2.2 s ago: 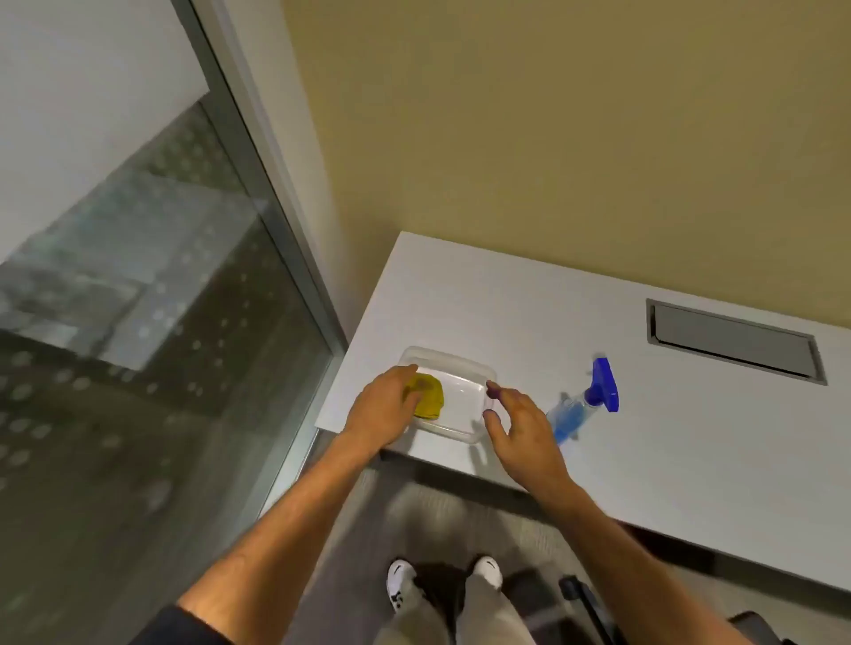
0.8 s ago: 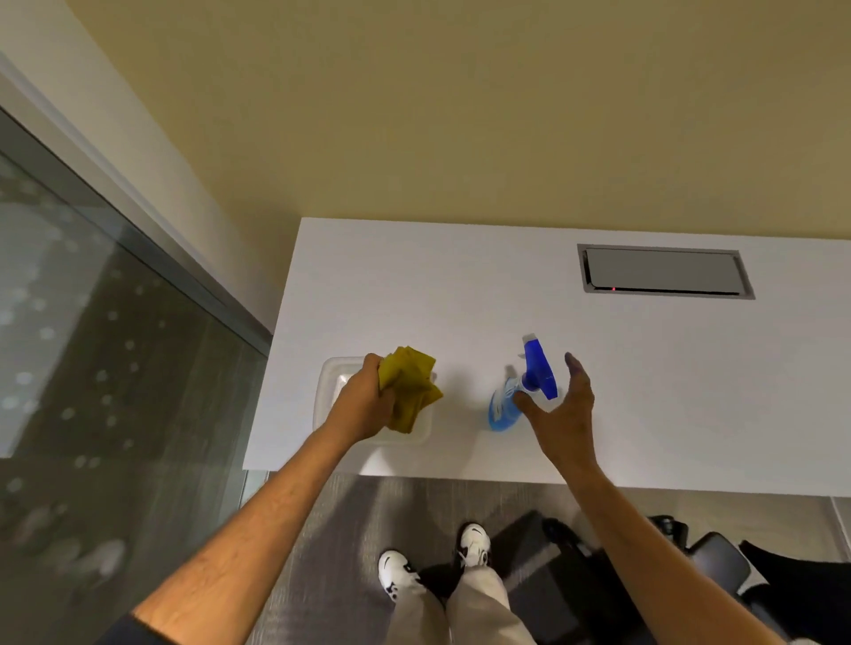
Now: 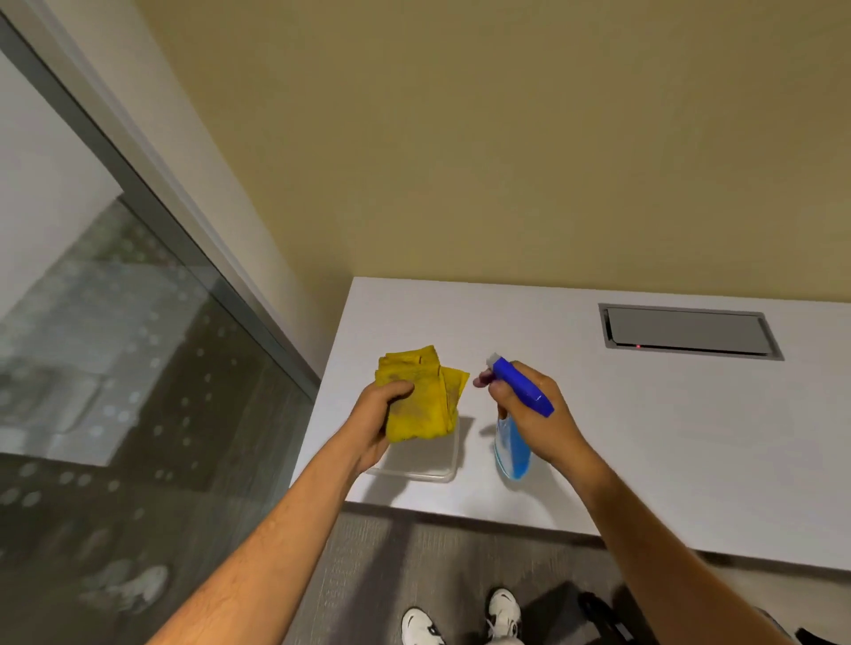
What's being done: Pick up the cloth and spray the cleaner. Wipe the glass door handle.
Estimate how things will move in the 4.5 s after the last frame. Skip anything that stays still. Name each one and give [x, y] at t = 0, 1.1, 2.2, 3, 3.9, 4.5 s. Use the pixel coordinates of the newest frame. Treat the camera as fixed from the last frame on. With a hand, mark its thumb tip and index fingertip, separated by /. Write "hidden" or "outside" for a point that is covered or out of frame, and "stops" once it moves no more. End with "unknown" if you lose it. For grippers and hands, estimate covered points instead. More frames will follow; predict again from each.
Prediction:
yellow cloth: [420, 395] [360, 344] [354, 356] [371, 412] [317, 534] outside
blue spray bottle: [515, 420] [491, 439] [487, 457] [498, 446] [503, 555] hidden
left hand: [408, 386]/[418, 375] [339, 317]/[346, 313] [329, 328]/[336, 323] [350, 388]/[360, 382] [278, 507]/[291, 488] unknown
right hand: [494, 383]/[481, 378] [436, 373]/[439, 390] [423, 393]/[426, 405] [480, 418]/[486, 395] [367, 504]/[378, 441] outside

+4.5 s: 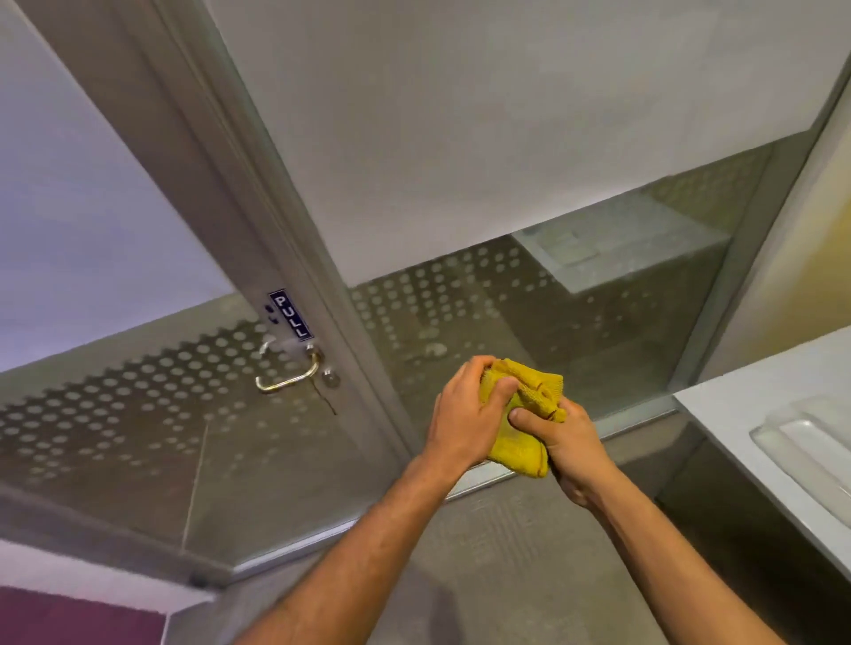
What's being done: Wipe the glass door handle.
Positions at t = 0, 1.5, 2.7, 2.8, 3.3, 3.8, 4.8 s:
yellow cloth: [523, 415] [239, 355] [290, 378] [310, 376] [315, 411] [288, 370] [327, 401]
left hand: [513, 377]/[504, 371] [242, 309]/[258, 270] stops
right hand: [509, 419]/[507, 393] [249, 377]/[248, 343] [294, 411]/[288, 376] [311, 407]/[315, 367] [308, 415]/[322, 402] [271, 376]/[297, 363] [325, 400]/[337, 396]

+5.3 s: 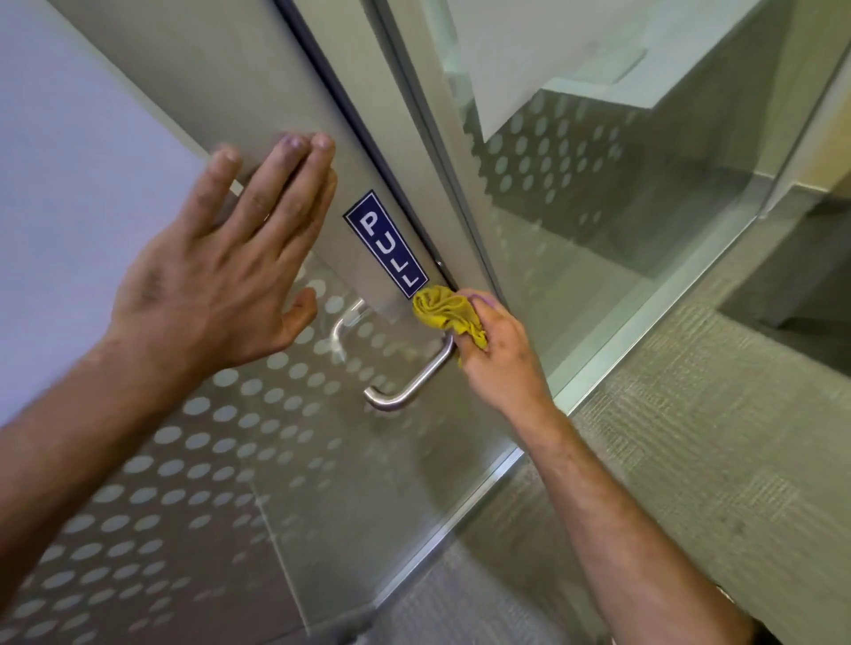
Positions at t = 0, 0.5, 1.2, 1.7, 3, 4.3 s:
yellow cloth: [448, 313] [470, 333] [427, 372] [430, 404] [357, 260] [361, 458]
right hand: [458, 327]/[451, 298] [460, 342]/[466, 311] [452, 356]/[422, 344] [426, 397]/[431, 374] [339, 307]/[341, 245] [385, 430]/[355, 430]

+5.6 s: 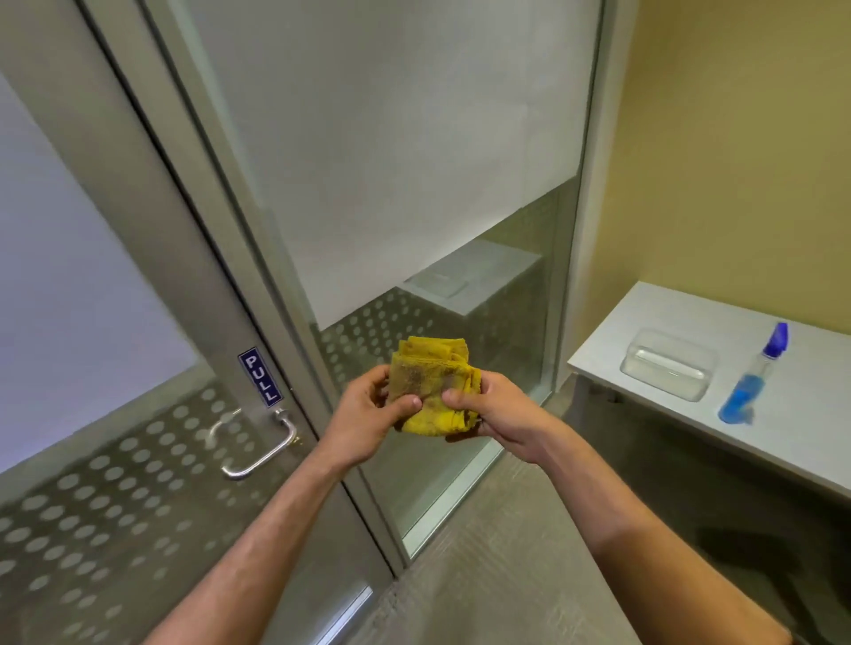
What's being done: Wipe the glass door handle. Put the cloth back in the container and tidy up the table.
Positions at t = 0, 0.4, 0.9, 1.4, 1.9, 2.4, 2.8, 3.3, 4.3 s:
yellow cloth: [433, 386] [623, 347] [670, 306] [672, 314] [661, 339] [656, 340] stops
blue spray bottle: [753, 378] [753, 378] [753, 378] [753, 378] [753, 378] [753, 378] [753, 378] [764, 373] [704, 341]
left hand: [414, 407]/[415, 381] [595, 353]/[602, 333] [630, 299]/[633, 282] [659, 313]/[654, 301] [652, 335]/[646, 329] [652, 345]/[656, 344] [735, 360]/[729, 344] [774, 375]/[766, 366] [707, 347]/[704, 338]
right hand: [439, 397]/[431, 383] [664, 325]/[629, 344] [682, 299]/[674, 298] [683, 312]/[700, 298] [673, 345]/[678, 337] [669, 346]/[668, 342] [785, 274]/[788, 263] [758, 357]/[776, 348] [707, 322]/[714, 317]

